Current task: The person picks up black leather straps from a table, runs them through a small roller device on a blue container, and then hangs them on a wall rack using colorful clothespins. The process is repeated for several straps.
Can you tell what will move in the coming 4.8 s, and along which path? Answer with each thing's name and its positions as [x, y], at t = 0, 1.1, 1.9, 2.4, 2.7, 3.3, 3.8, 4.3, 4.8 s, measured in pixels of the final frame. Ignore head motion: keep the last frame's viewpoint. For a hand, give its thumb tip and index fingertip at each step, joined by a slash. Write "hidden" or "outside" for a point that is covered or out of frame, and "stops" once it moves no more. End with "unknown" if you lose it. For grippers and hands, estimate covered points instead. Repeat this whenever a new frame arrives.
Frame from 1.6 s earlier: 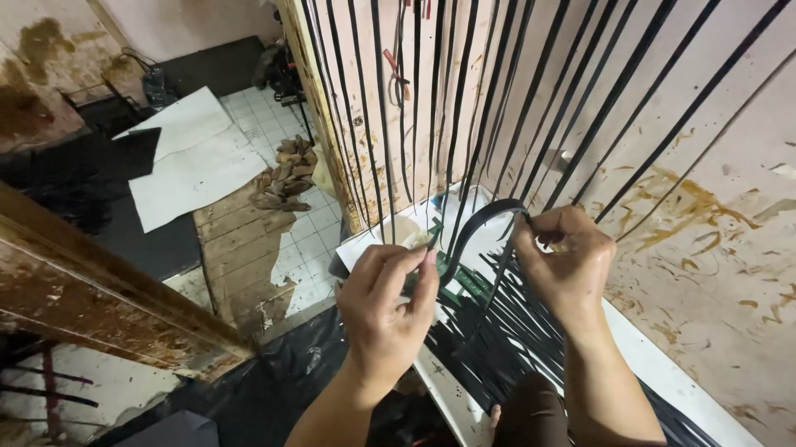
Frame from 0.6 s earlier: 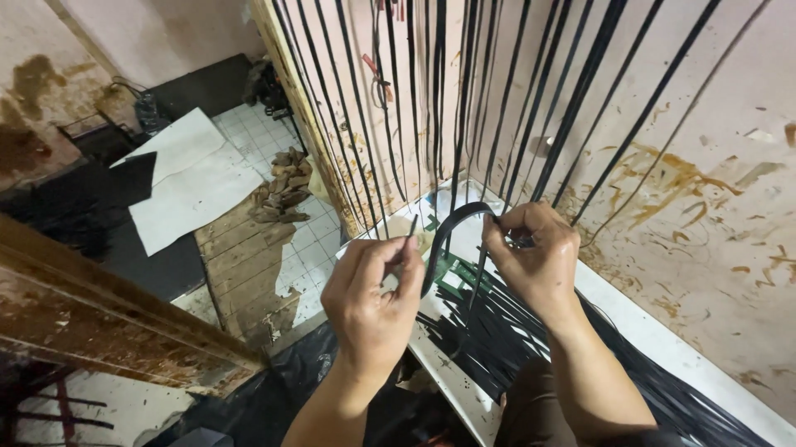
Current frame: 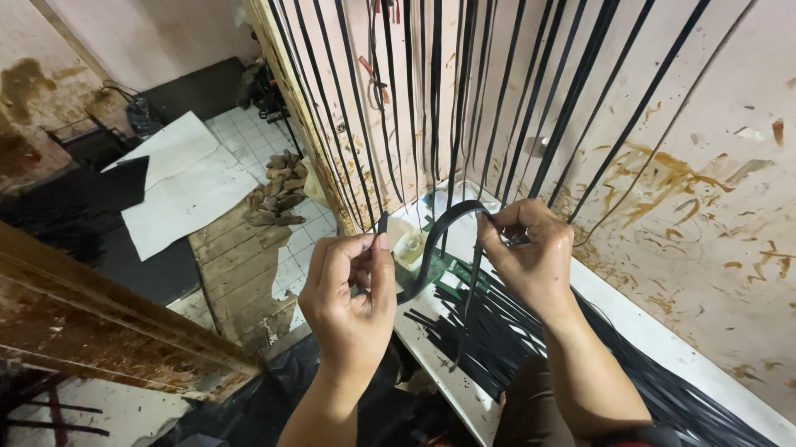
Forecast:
black leather strap: [465, 207] [437, 222] [425, 223] [429, 225] [430, 228] [432, 233] [432, 237] [424, 237] [417, 239]
left hand: [378, 243]/[374, 247] [353, 239]/[360, 237] [344, 230]/[352, 230] [349, 231]/[356, 229] [348, 236]/[355, 233] [356, 241]/[359, 235] [376, 241]/[376, 234] [345, 236]/[341, 229] [326, 236]/[320, 231]
right hand: [484, 220]/[493, 230] [465, 236]/[475, 243] [454, 237]/[465, 243] [457, 239]/[468, 245] [459, 241]/[469, 247] [457, 246]/[469, 251] stops

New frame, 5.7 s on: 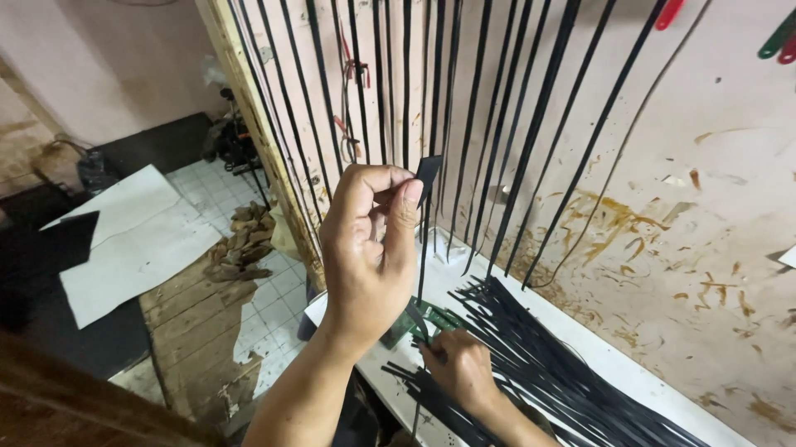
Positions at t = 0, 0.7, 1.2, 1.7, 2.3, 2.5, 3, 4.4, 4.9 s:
black leather strap: [415, 315] [501, 314] [508, 320] [511, 307] [505, 291] [505, 282] [520, 264] [487, 246] [402, 233]
left hand: [412, 192]/[411, 187] [492, 189]/[490, 178] [517, 182]/[514, 169] [544, 164]/[542, 152] [560, 141]/[555, 136] [568, 125]/[566, 120] [591, 73]/[589, 82] [532, 137]/[539, 108] [431, 150]/[440, 132]
right hand: [422, 346]/[437, 353] [706, 156]/[790, 137] [776, 31]/outside outside [608, 10]/outside outside outside outside unknown

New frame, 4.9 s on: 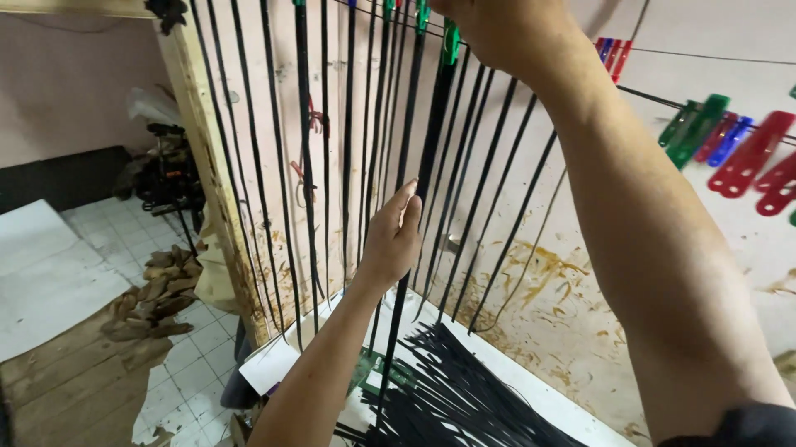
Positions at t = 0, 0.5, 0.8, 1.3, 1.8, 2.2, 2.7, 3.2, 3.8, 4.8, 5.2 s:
black leather strap: [405, 273] [359, 237] [340, 211] [325, 204] [330, 199] [349, 211] stops
green clothespin: [466, 49] [387, 30] [349, 21] hidden hidden hidden hidden hidden hidden hidden hidden
left hand: [417, 198]/[420, 182] [357, 210]/[360, 199] [338, 211]/[342, 202] [332, 218]/[337, 206] [342, 224]/[334, 207] [370, 260]/[363, 230] [419, 326]/[419, 292] [452, 375]/[461, 338] [463, 432]/[472, 397] outside outside

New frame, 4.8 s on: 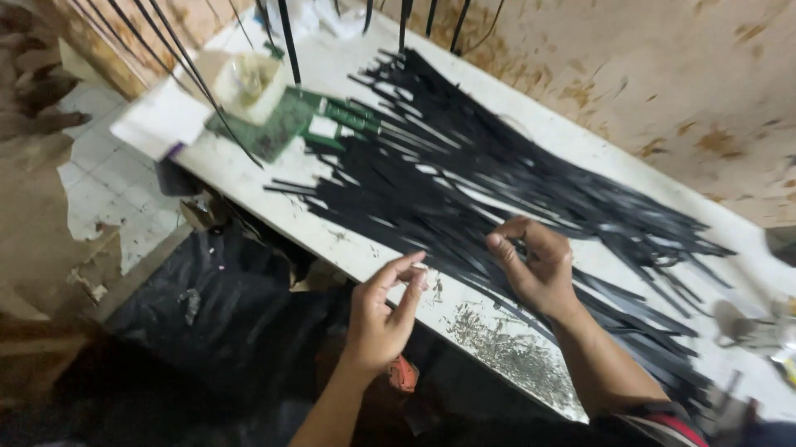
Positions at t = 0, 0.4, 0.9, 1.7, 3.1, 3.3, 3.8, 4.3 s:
black leather strap: hidden hidden [540, 327] [540, 327] [599, 380] stops
left hand: [423, 278]/[425, 252] [499, 339]/[495, 319] [554, 356]/[548, 335] [579, 386]/[574, 365] outside/[600, 425] outside/[600, 430] stops
right hand: [492, 235]/[494, 240] [525, 301]/[525, 301] [533, 300]/[537, 294] [529, 316]/[533, 305] [535, 324]/[539, 318] stops

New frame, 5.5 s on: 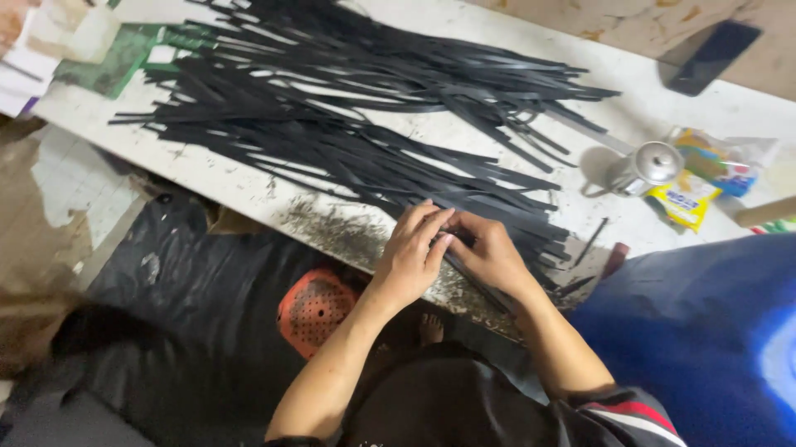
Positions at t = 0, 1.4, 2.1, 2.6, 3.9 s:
left hand: [449, 236]/[449, 212] [638, 301]/[675, 289] outside outside outside
right hand: [444, 239]/[442, 232] [672, 327]/[683, 315] outside outside outside

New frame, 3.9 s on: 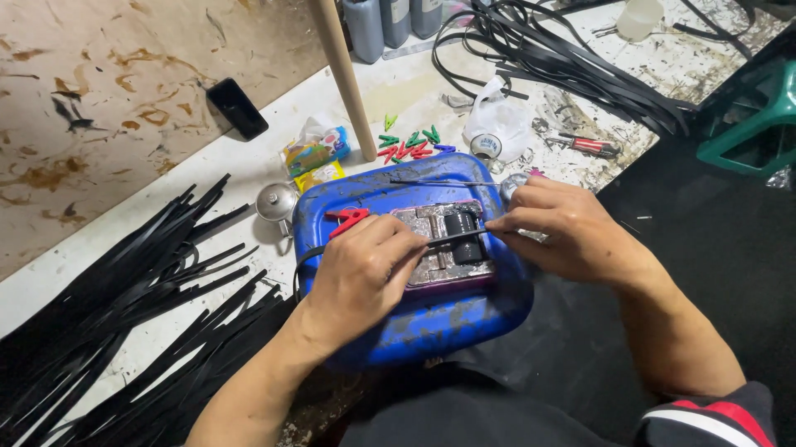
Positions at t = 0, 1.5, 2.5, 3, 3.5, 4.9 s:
black leather strap: [445, 240] [467, 233] [472, 231] [466, 230] [463, 232] [458, 229]
left hand: [420, 247]/[424, 249] [438, 239]/[442, 244] [441, 238]/[447, 239] stops
right hand: [497, 232]/[498, 235] [501, 228]/[505, 230] [501, 226]/[502, 228] [491, 227]/[494, 228] [482, 230]/[484, 231] [473, 229]/[478, 233]

